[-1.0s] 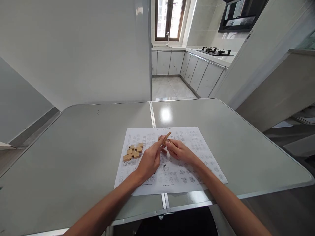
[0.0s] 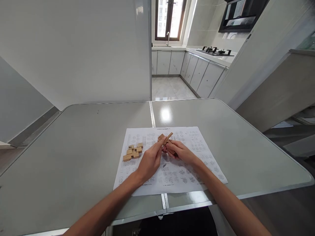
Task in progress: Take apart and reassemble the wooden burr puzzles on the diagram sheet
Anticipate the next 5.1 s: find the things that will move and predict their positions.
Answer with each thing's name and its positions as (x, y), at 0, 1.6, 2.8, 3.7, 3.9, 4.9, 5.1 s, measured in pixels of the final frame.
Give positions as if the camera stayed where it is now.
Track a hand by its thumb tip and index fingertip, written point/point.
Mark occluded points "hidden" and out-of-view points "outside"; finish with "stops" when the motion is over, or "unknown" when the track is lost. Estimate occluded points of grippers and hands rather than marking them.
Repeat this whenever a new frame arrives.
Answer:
dark wooden cross burr puzzle: (166, 141) (169, 157) hidden (161, 154) (165, 157) (160, 153) (158, 154)
flat dark notched wooden piece: (161, 137) (161, 137) (164, 142) (169, 137) (168, 145) (158, 147) (156, 150)
left hand: (162, 149)/(167, 136) (168, 153)/(173, 150) unknown
right hand: (166, 143)/(170, 152) (168, 158)/(178, 165) (164, 144)/(166, 142) (174, 135)/(173, 143) (174, 137)/(167, 143) (166, 145)/(163, 145) (165, 147)/(164, 147)

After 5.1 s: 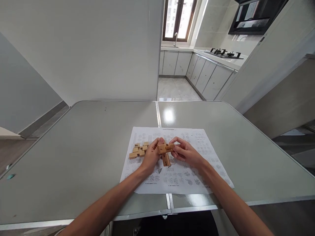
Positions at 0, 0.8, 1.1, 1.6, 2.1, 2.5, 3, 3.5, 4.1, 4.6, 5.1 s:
dark wooden cross burr puzzle: (165, 153) (165, 155) (164, 156) (165, 155) (195, 125) (202, 130) stops
light wooden burr puzzle: (139, 150) (139, 150) (139, 150) (139, 150) (139, 150) (139, 150) (139, 150) (145, 148) (152, 146) (167, 153) (168, 154)
left hand: (164, 139)/(163, 149) (164, 140)/(169, 146) (163, 139)/(167, 147) (164, 137)/(170, 146) (162, 136)/(167, 140) (169, 143)/(171, 146) (171, 149)/(171, 152) (153, 165)/(153, 142) (156, 156)/(153, 144) (174, 164)/(170, 149) (166, 146)/(164, 145)
right hand: (172, 146)/(170, 147) (170, 149)/(171, 151) (170, 153)/(172, 154) (171, 154)/(171, 161) (193, 130)/(194, 133) (198, 128)/(199, 132) (187, 131)/(186, 136) (180, 135)/(181, 140) (179, 135)/(180, 140) (177, 137)/(178, 141) (170, 145)/(171, 145)

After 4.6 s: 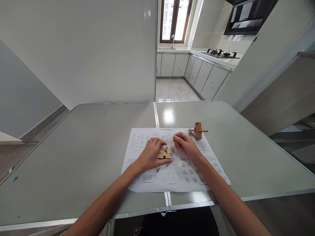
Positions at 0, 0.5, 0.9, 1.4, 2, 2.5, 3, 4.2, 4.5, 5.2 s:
light wooden burr puzzle: (165, 152) (165, 153) (165, 153) (166, 151) (166, 145) (167, 148) (172, 140) (172, 141) (168, 146) (166, 140)
left hand: (172, 163)/(167, 148) (164, 146)/(161, 144) (160, 142)/(159, 149) (161, 143)/(160, 148) (164, 146)/(162, 146) (163, 145)/(163, 146) (163, 144)/(163, 143) (166, 146)/(164, 139) (168, 146)/(169, 147) (162, 137)/(165, 134)
right hand: (173, 136)/(175, 140) (168, 145)/(168, 144) (166, 149)/(166, 146) (163, 160)/(165, 154) (175, 136)/(171, 141) (178, 131)/(180, 142) (180, 130)/(172, 134) (176, 138)/(168, 145) (171, 146)/(163, 151) (176, 135)/(172, 134)

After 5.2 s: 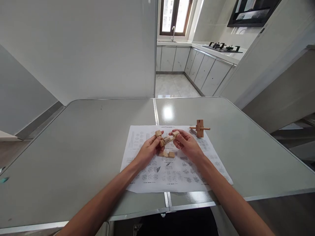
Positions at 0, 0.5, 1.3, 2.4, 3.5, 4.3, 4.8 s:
light wooden burr puzzle: (166, 139) (166, 140) (166, 139) (164, 140) (157, 135) stops
light notched wooden bar: (167, 155) (167, 155) (167, 155) (167, 155) (172, 152) (172, 136) (172, 138)
left hand: (161, 136)/(165, 132) (167, 142)/(172, 138) (169, 146)/(174, 138) (166, 141)/(168, 135) (157, 132)/(158, 131) (159, 134)/(159, 131) (159, 134)/(160, 131)
right hand: (176, 134)/(172, 133) (171, 138)/(168, 138) (171, 138)/(170, 139) (170, 139)/(171, 141) (170, 139)/(168, 141) (175, 134)/(168, 135) (174, 136)/(168, 142)

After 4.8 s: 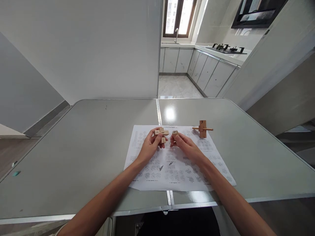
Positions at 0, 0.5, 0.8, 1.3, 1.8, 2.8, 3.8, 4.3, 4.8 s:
light wooden burr puzzle: (162, 135) (162, 135) (162, 135) (166, 137) (167, 139) (166, 142) (166, 144) (168, 143) (170, 140)
left hand: (162, 133)/(163, 130) (165, 136)/(163, 130) (170, 142)/(162, 129) (173, 146)/(165, 131) (175, 148)/(168, 135) (175, 152)/(167, 141) (173, 152)/(167, 140) (176, 153)/(169, 137) (174, 151)/(168, 133)
right hand: (177, 135)/(171, 141) (173, 138)/(169, 136) (175, 135)/(173, 131) (173, 138)/(171, 135) (172, 140)/(169, 136) (171, 143)/(168, 140) (172, 139)/(169, 141) (173, 137)/(173, 146) (177, 133)/(176, 142)

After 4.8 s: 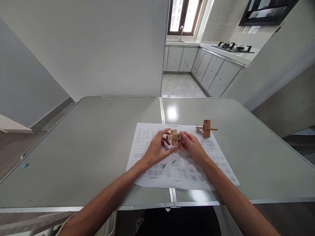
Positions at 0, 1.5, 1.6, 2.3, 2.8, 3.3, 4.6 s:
light wooden burr puzzle: (174, 138) (193, 128) stops
left hand: (178, 149)/(172, 131) (173, 145)/(174, 142) (174, 145)/(175, 146) (174, 144)/(173, 148) (171, 145)/(169, 148) (165, 140)/(164, 143) (156, 131)/(154, 135)
right hand: (181, 132)/(179, 141) (183, 132)/(182, 134) (178, 135)/(178, 138) (173, 139)/(174, 144) stops

